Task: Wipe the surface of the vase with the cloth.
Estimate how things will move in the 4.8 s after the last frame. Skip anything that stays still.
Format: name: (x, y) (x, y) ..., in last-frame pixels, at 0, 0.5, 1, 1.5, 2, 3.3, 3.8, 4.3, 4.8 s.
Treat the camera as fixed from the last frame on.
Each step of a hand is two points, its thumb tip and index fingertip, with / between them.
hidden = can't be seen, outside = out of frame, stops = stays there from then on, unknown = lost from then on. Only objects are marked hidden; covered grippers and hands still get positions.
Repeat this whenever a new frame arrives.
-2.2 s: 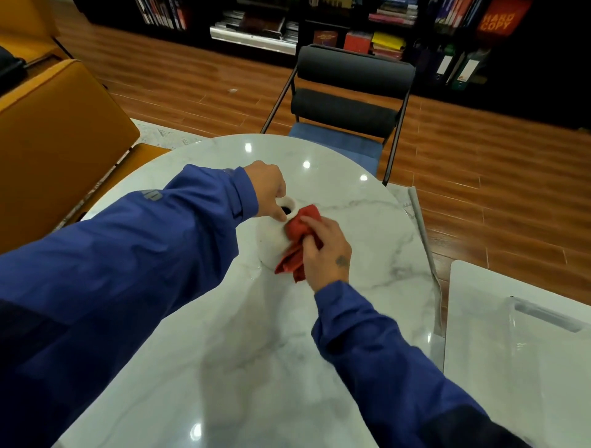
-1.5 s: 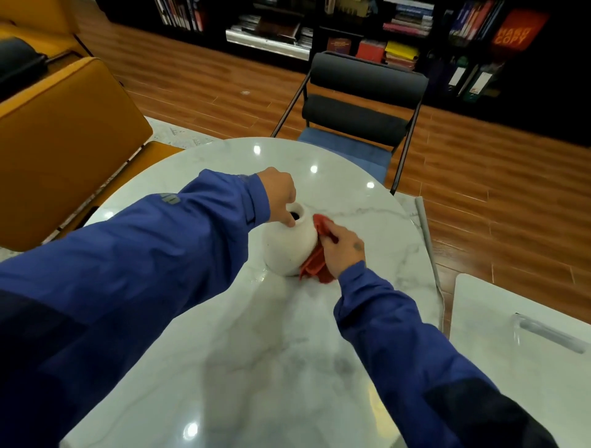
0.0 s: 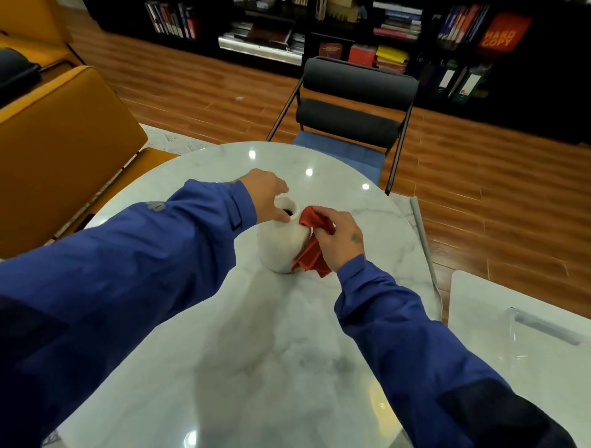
red cloth: (312, 242) (302, 239) (297, 242) (283, 255) (286, 252) (299, 278) (293, 269) (301, 276) (266, 297)
right hand: (321, 228)/(314, 209) (312, 231)/(304, 216) (305, 242)/(300, 222) (288, 260)/(285, 236) (292, 255)/(288, 233) (307, 280)/(300, 264) (301, 268)/(296, 257) (312, 264)/(307, 257) (276, 285)/(264, 284)

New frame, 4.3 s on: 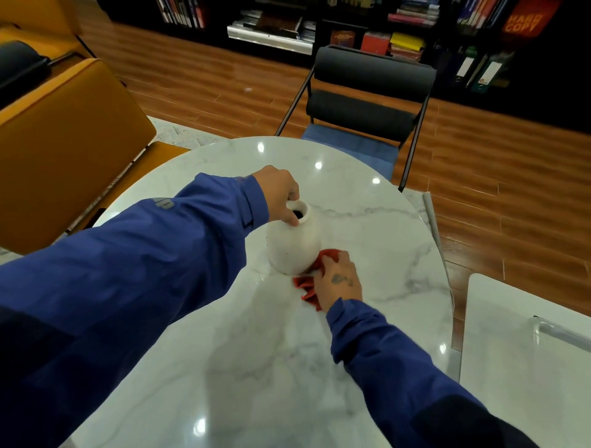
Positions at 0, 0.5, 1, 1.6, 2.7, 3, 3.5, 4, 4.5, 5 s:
red cloth: (313, 279) (276, 301) (274, 253) (295, 292) (299, 283) (277, 287) (283, 285) (280, 280) (285, 251) (264, 270)
white ceramic vase: (294, 241) (291, 240) (288, 230) (281, 240) (269, 233) (269, 233) (263, 235) (269, 236) (264, 234) (266, 232)
left hand: (302, 219)/(296, 197) (302, 220)/(292, 197) (302, 221)/(287, 199) (294, 220)/(318, 195) (277, 210)/(297, 190) (279, 208)/(290, 193) (268, 217)/(292, 192) (277, 219)/(281, 201) (267, 216)/(282, 195) (268, 218)/(288, 193)
right hand: (324, 266)/(319, 259) (287, 288)/(274, 288) (281, 252)/(276, 237) (304, 293)/(307, 277) (309, 289)/(310, 271) (291, 288)/(288, 271) (298, 290)/(291, 271) (293, 273)/(296, 257) (290, 250)/(296, 234) (276, 272)/(264, 257)

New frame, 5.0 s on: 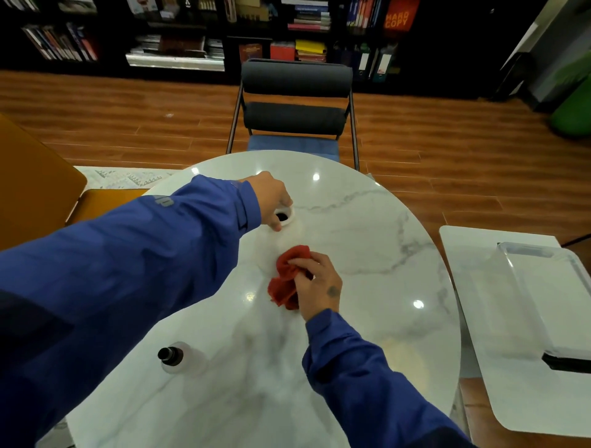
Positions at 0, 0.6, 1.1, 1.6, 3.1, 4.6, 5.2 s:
red cloth: (287, 276) (292, 285) (297, 289) (298, 290) (303, 242) (281, 218) (285, 224)
left hand: (282, 226)/(288, 199) (282, 226)/(287, 200) (283, 225)/(284, 201) (284, 226)/(287, 199) (282, 229)/(286, 199) (277, 218)/(265, 168) (284, 224)/(266, 177)
right hand: (298, 275)/(286, 264) (308, 271)/(303, 267) (310, 286)/(297, 276) (312, 291)/(298, 276) (314, 235)/(307, 216) (289, 220)/(268, 210) (291, 224)/(276, 216)

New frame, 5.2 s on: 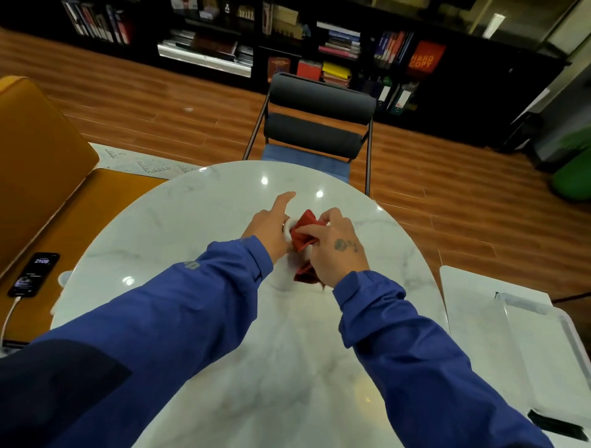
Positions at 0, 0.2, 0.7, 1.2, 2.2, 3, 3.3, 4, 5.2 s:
red cloth: (304, 240) (314, 218) (306, 254) (313, 254) (246, 239) (269, 274) (283, 243) (271, 263) (322, 309)
white ceramic vase: (289, 260) (295, 259) (290, 261) (285, 266) (291, 262) (297, 261) stops
left hand: (301, 240)/(291, 192) (307, 246)/(294, 196) (297, 238)/(292, 197) (286, 239)/(288, 207) (246, 236)/(240, 234) (271, 240)/(277, 255) (281, 246)/(287, 228) (276, 237)/(279, 256) (297, 296)/(289, 298)
right hand: (310, 242)/(296, 231) (312, 232)/(311, 215) (307, 231)/(297, 227) (320, 229)/(309, 216) (292, 254)/(296, 219) (298, 252)/(296, 230) (302, 253)/(299, 232) (304, 253)/(300, 231) (296, 249)/(305, 229)

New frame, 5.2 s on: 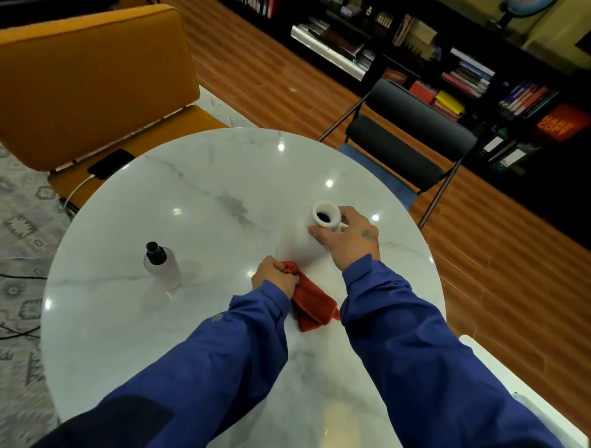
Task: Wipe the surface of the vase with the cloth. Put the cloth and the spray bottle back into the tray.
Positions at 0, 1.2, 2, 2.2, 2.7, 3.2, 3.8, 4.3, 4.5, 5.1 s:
red cloth: (310, 298) (324, 313) (330, 280) (339, 266) (343, 247) (341, 246) (347, 303) (369, 402) (415, 435) outside
left hand: (293, 275)/(284, 271) (331, 290)/(328, 276) (320, 242)/(315, 208) (316, 241)/(313, 209) (316, 241)/(312, 209) (316, 244)/(311, 213) (315, 259)/(312, 255) (381, 363)/(376, 343) (434, 419)/(427, 391) outside
right hand: (310, 225)/(329, 213) (321, 305)/(331, 274) (338, 271)/(335, 250) (345, 257)/(335, 243) (350, 250)/(342, 223) (351, 240)/(341, 213) (374, 290)/(365, 292) (387, 373)/(382, 346) (422, 424)/(430, 412) outside

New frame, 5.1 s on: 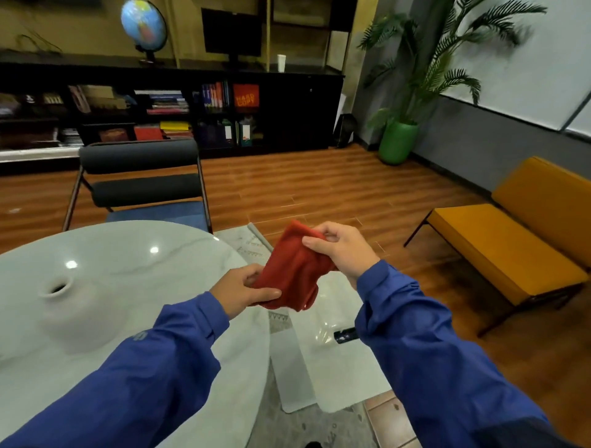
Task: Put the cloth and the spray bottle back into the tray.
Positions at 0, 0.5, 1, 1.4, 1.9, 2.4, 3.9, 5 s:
red cloth: (294, 268) (333, 263) (329, 283) (330, 284) (327, 291) stops
clear spray bottle with black nozzle: outside outside outside outside outside outside (152, 306) (333, 307)
left hand: (282, 290)/(278, 275) (325, 253)/(313, 240) (327, 270)/(320, 273) (327, 270)/(325, 272) (285, 258)/(277, 251) (70, 352)/(62, 338) (135, 317)/(142, 306) (321, 312)/(311, 298)
right hand: (302, 241)/(308, 242) (353, 250)/(356, 249) (340, 278)/(334, 269) (341, 279)/(335, 277) (299, 252)/(292, 247) (97, 344)/(86, 333) (133, 317)/(154, 305) (337, 315)/(327, 300)

